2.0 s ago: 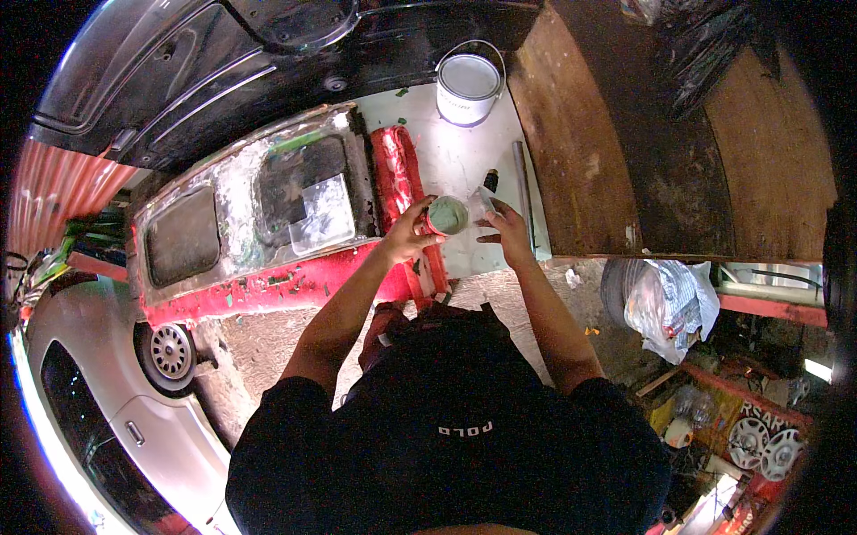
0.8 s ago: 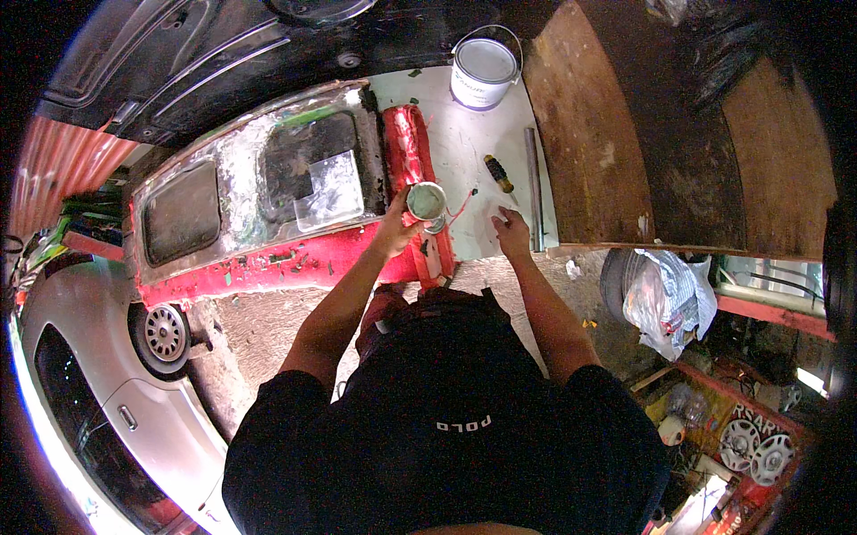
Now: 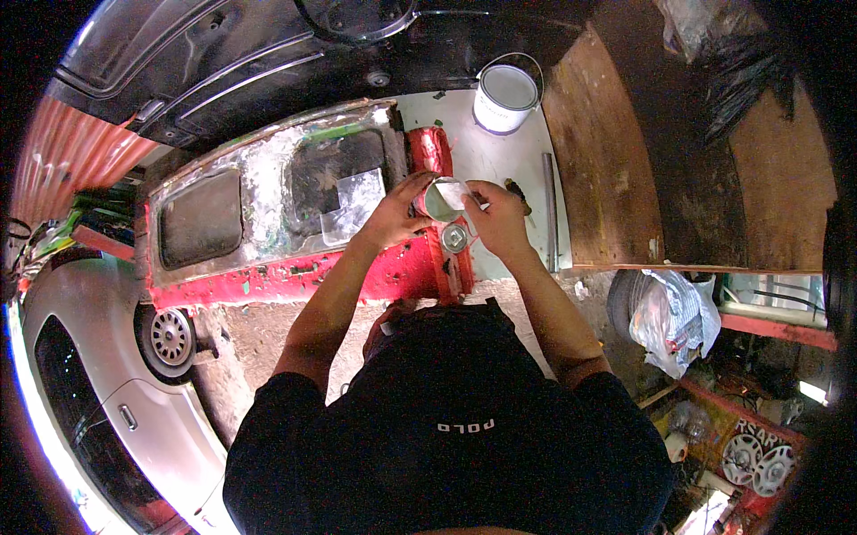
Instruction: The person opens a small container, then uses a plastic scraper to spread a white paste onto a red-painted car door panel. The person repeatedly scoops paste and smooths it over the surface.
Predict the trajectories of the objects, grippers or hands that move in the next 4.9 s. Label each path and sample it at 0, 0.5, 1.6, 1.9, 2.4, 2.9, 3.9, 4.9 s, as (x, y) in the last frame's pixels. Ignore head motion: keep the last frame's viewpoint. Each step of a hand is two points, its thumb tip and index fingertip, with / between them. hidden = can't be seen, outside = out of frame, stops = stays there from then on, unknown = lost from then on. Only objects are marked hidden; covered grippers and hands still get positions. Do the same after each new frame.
small red can of green putty: (441, 199) (427, 195) (439, 202) (443, 200) (446, 198) (447, 192) (490, 214) hidden
small white plastic scraper: (454, 195) (442, 189) (453, 197) (456, 196) (461, 193) (462, 189) (519, 218) (482, 214)
left hand: (438, 224)/(432, 176) (428, 219)/(426, 168) (438, 225)/(441, 176) (440, 223)/(444, 173) (444, 222)/(444, 174) (443, 220)/(443, 172) (484, 242)/(473, 205) (401, 224)/(391, 202)
right hand: (466, 199)/(467, 187) (444, 197)/(446, 182) (448, 202)/(441, 190) (456, 200)/(450, 189) (465, 198)/(458, 188) (474, 192)/(468, 188) (528, 220)/(527, 218) (491, 215)/(490, 210)

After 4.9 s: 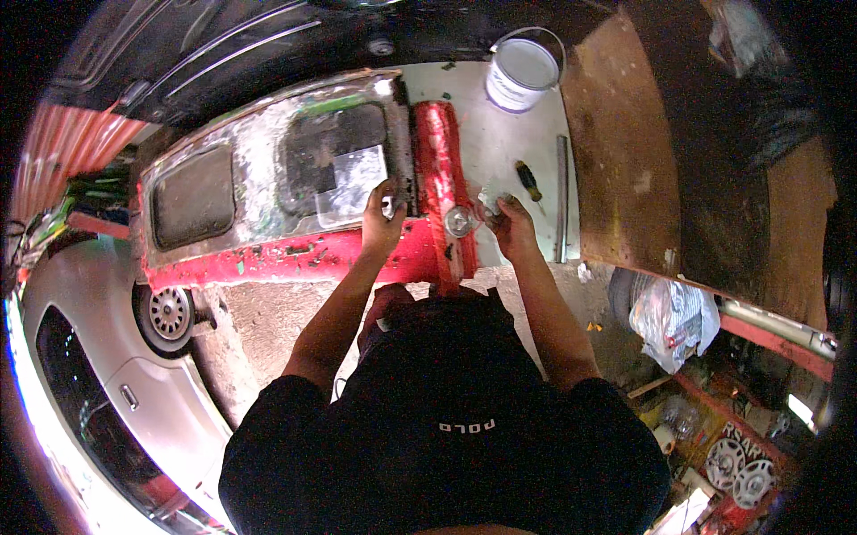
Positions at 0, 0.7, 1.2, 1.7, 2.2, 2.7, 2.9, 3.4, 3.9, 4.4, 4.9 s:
small white plastic scraper: (490, 199) (413, 191) (421, 190) (404, 184) (416, 173) (403, 170) (400, 178) (390, 184) (401, 185) (431, 171) (429, 179)
notched clear plastic mixing board: (352, 186) (352, 186) (356, 195) (346, 186) (336, 169) (339, 166) (338, 164) (343, 163) (341, 158) (353, 174) (365, 184)
left hand: (403, 206)/(392, 183) (341, 208)/(334, 200) (343, 213)/(347, 201) (335, 205)/(351, 193) (316, 197)/(356, 177) (351, 183)/(364, 171) (348, 177)/(364, 167) (350, 172)/(369, 161) (346, 174)/(366, 164) (352, 186)/(355, 173) (364, 200)/(349, 178)
right hand: (500, 201)/(499, 195) (415, 197)/(421, 192) (422, 194)/(426, 189) (409, 189)/(422, 179) (418, 186)/(429, 175) (406, 185)/(416, 176) (405, 190)/(404, 176) (406, 202)/(396, 184) (420, 202)/(408, 186) (435, 181)/(436, 175) (430, 188)/(432, 185)

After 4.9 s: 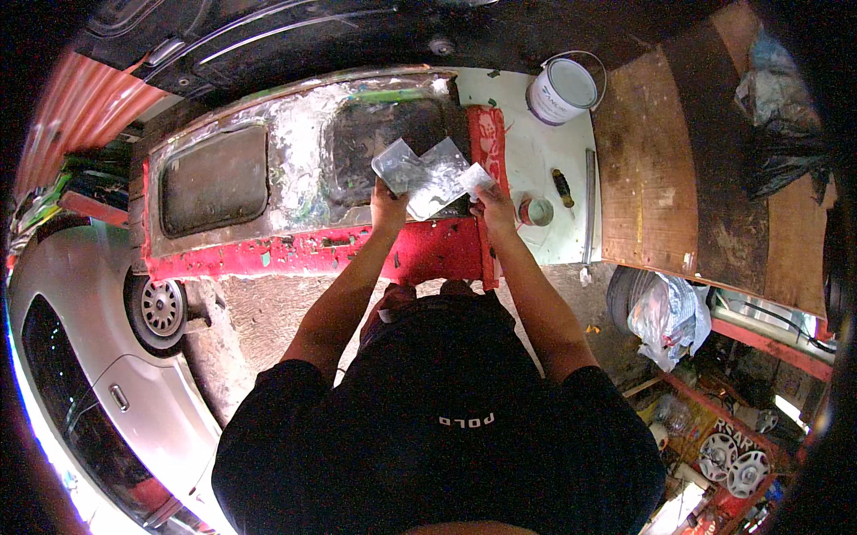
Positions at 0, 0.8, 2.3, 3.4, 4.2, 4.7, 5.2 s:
small red can of green putty: (536, 211) hidden (559, 182) (565, 188) (564, 183) (563, 182) (550, 189)
small white plastic scraper: (475, 179) (533, 198) (592, 190) (556, 185) (561, 179) (564, 182) (577, 191)
notched clear plastic mixing board: (422, 178) (446, 176) (466, 180) stops
left hand: (408, 195)/(393, 171) (453, 195)/(451, 177) (541, 204)/(548, 160) (544, 202)/(562, 164) (546, 203)/(559, 162) (546, 202)/(552, 159) (540, 211)/(536, 167)
right hand: (477, 187)/(476, 185) (539, 207)/(534, 206) (588, 188)/(581, 183) (557, 191)/(554, 183) (562, 188)/(555, 184) (572, 191)/(567, 189) (586, 202)/(582, 198)

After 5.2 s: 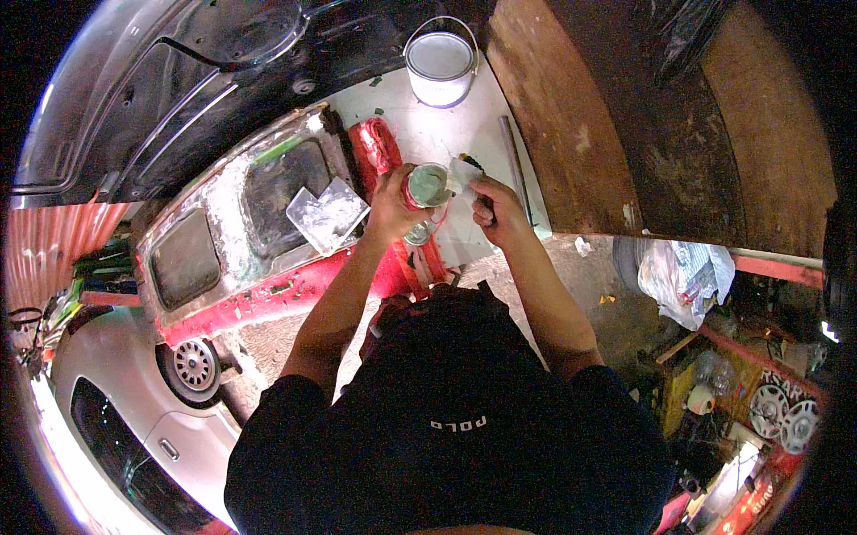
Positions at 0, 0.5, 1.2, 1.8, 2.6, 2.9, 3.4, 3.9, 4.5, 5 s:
small red can of green putty: (426, 186) (452, 207) stops
round metal can lid: (416, 234) hidden hidden (421, 230) (425, 214) (431, 213) (453, 207) stops
small white plastic scraper: (463, 175) (488, 195) (480, 208) (478, 224) (490, 226) (494, 223) (492, 219) (490, 211) (481, 202) (479, 199)
left hand: (433, 211)/(411, 167) (458, 227)/(443, 193) (449, 233)/(436, 195) (425, 249)/(415, 213) (437, 229)/(416, 185) (442, 230)/(427, 181) (454, 229)/(450, 182) (458, 229)/(458, 185) stops
right hand: (476, 184)/(476, 180) (496, 201)/(496, 201) (486, 212)/(484, 206) (486, 223)/(486, 220) (495, 231)/(493, 224) (498, 229)/(496, 222) (501, 222)/(498, 217) (499, 214)/(497, 209) stops

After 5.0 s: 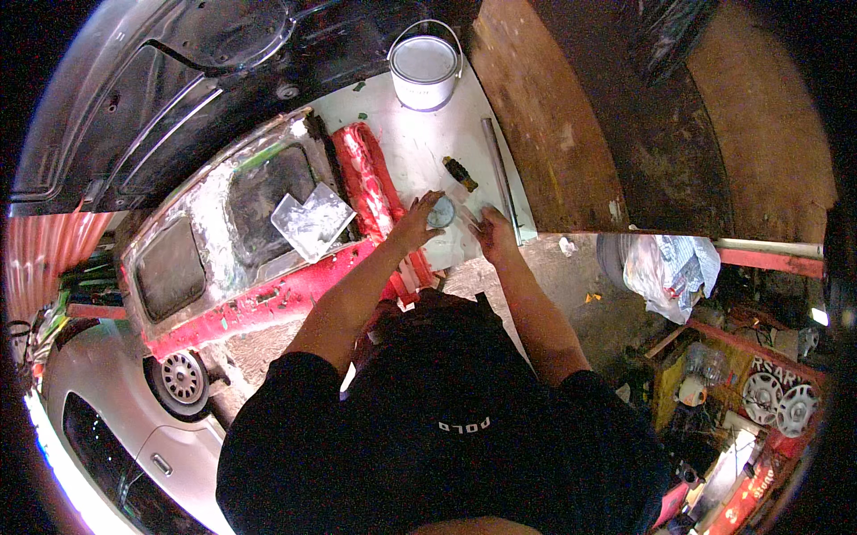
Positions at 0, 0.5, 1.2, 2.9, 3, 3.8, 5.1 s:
small white plastic scraper: (463, 202) (469, 207) (473, 213) (348, 205) (345, 205) (257, 251) (284, 220)
notched clear plastic mixing board: (313, 223) (313, 223) (313, 223) (294, 233) (291, 234) (243, 235) (242, 227)
left hand: (443, 231)/(441, 192) (434, 210)/(430, 200) (420, 202)/(415, 196) (282, 244)/(291, 232) (278, 245)/(289, 232) (238, 250)/(252, 228) (232, 245)/(249, 224)
right hand: (485, 209)/(481, 204) (487, 214)/(484, 208) (485, 214)/(482, 209) (355, 212)/(359, 205) (352, 212)/(356, 206) (271, 255)/(261, 245) (296, 233)/(287, 219)

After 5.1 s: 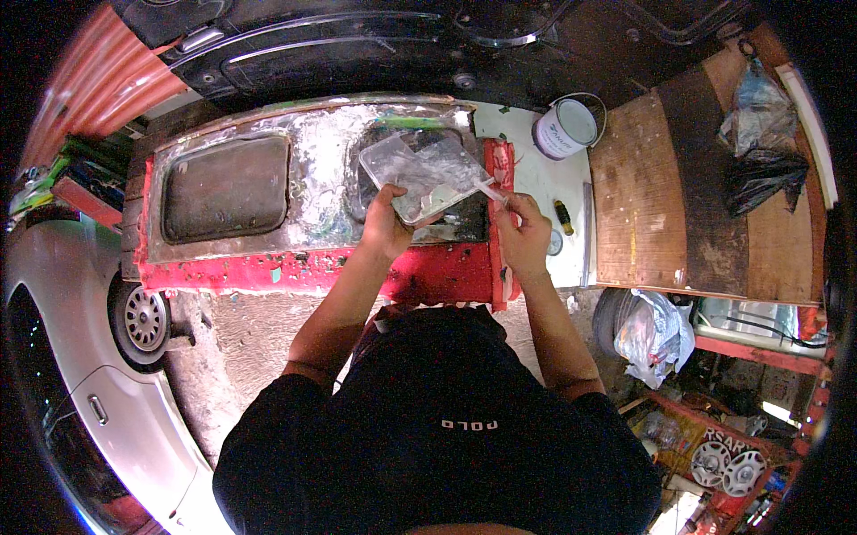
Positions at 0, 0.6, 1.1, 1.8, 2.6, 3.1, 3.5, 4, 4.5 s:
small white plastic scraper: (493, 194) (474, 195) (466, 195) (474, 220) (484, 230) (481, 229) (473, 226) (406, 215) (339, 197)
notched clear plastic mixing board: (424, 177) (421, 171) (426, 181) (449, 209) (458, 209) (456, 220) (426, 222) (333, 231) (242, 205)
left hand: (404, 188)/(416, 177) (400, 182)/(412, 170) (404, 196)/(401, 163) (432, 219)/(431, 192) (450, 220)/(449, 207) (447, 231)/(453, 217) (402, 240)/(421, 221) (309, 245)/(325, 225) (222, 221)/(241, 208)
right hand: (501, 210)/(498, 194) (495, 211)/(487, 192) (482, 196)/(480, 177) (485, 219)/(479, 205) (498, 228)/(495, 209) (492, 232)/(493, 216) (487, 229)/(487, 214) (418, 222)/(419, 213) (344, 206)/(347, 193)

